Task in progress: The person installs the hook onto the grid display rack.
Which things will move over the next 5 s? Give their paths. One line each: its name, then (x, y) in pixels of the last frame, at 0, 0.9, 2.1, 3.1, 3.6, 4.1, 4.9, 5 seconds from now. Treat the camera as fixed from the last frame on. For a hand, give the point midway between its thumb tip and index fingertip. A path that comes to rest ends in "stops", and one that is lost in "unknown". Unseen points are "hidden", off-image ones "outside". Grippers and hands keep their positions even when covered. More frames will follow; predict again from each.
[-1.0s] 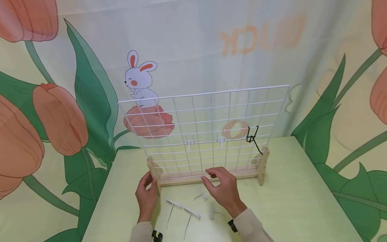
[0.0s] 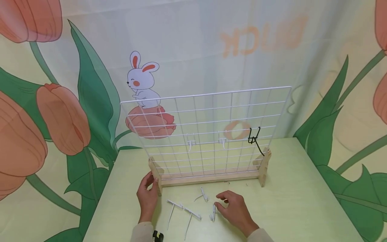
white wire display hook: (214, 212) (214, 213) (215, 213) (212, 200) (211, 195) (206, 187) (197, 178) (195, 177)
right hand: (213, 194) (216, 204) (215, 207) (214, 196) (212, 190) (209, 181) (199, 173) (197, 172)

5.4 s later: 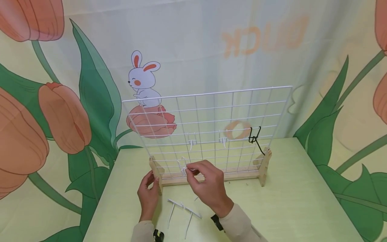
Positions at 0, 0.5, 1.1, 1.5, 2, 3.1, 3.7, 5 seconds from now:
white wire display hook: (184, 169) (171, 159) (164, 149) (161, 142) (162, 140) (164, 143) stops
right hand: (187, 166) (175, 156) (167, 146) (164, 140) (162, 140) (163, 147) (165, 153) (193, 181)

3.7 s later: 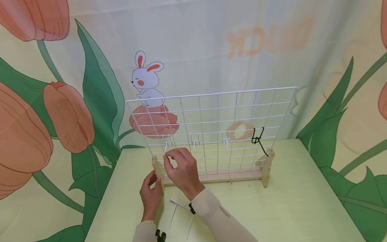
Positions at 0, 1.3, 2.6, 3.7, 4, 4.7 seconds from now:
right hand: (167, 153) (195, 181) (205, 191) (210, 185) stops

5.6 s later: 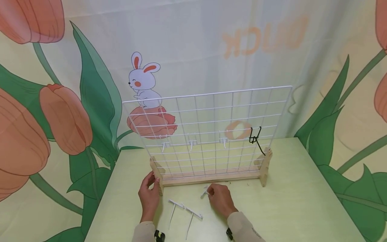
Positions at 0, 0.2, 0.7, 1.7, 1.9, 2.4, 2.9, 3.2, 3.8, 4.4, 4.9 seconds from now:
white wire display hook: (205, 192) (205, 192) (205, 193) (211, 186) (212, 184) (218, 177) (228, 165) (233, 160) (236, 155) stops
right hand: (207, 187) (207, 187) (208, 186) (212, 178) (213, 176) (217, 171) (227, 161) (233, 157) (235, 151) (235, 154) (234, 156)

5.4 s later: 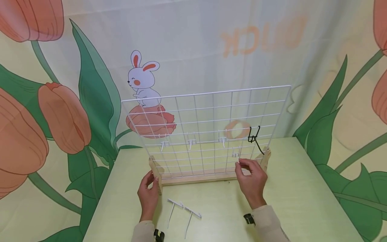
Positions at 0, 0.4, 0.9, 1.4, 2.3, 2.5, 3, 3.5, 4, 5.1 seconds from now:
right hand: (235, 158) (234, 164) (224, 172) (212, 182) (198, 203) (197, 205) (198, 203) (199, 199) (197, 194) (196, 205)

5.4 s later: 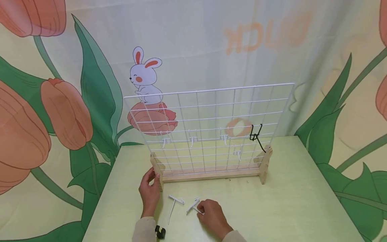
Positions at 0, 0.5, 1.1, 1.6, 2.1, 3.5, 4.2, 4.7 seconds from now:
white wire display hook: (193, 207) (193, 207) (195, 208) (197, 206) (201, 190) (209, 160) (210, 156) (210, 156)
right hand: (197, 204) (198, 204) (199, 200) (200, 195) (205, 183) (211, 158) stops

